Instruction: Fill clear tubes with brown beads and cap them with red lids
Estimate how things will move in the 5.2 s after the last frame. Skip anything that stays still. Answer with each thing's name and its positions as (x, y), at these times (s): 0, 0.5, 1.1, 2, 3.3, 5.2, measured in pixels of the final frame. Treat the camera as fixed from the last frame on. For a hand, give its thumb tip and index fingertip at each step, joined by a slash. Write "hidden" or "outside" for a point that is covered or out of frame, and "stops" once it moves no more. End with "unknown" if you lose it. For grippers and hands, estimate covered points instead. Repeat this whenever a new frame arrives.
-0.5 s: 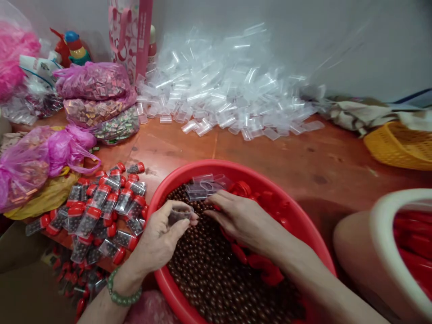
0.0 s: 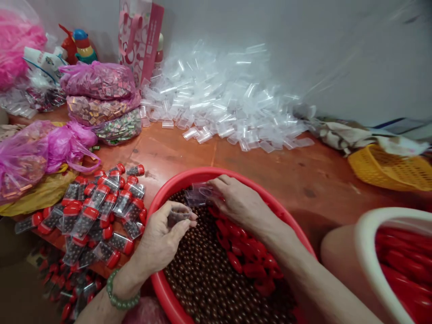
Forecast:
clear tube filled with brown beads: (180, 219) (180, 217) (181, 219) (187, 230) (189, 235) (183, 258)
red lid: hidden hidden (221, 209) (223, 212) (195, 219) hidden
left hand: (190, 219)/(191, 214) (191, 219)/(191, 213) (195, 222)/(196, 217) (210, 238)/(201, 232) (210, 246)/(215, 231) (187, 222)/(193, 237)
right hand: (212, 193)/(207, 189) (215, 195)/(211, 179) (226, 215)/(226, 222) (235, 211)/(230, 203) (198, 221)/(201, 219) (189, 257)/(181, 232)

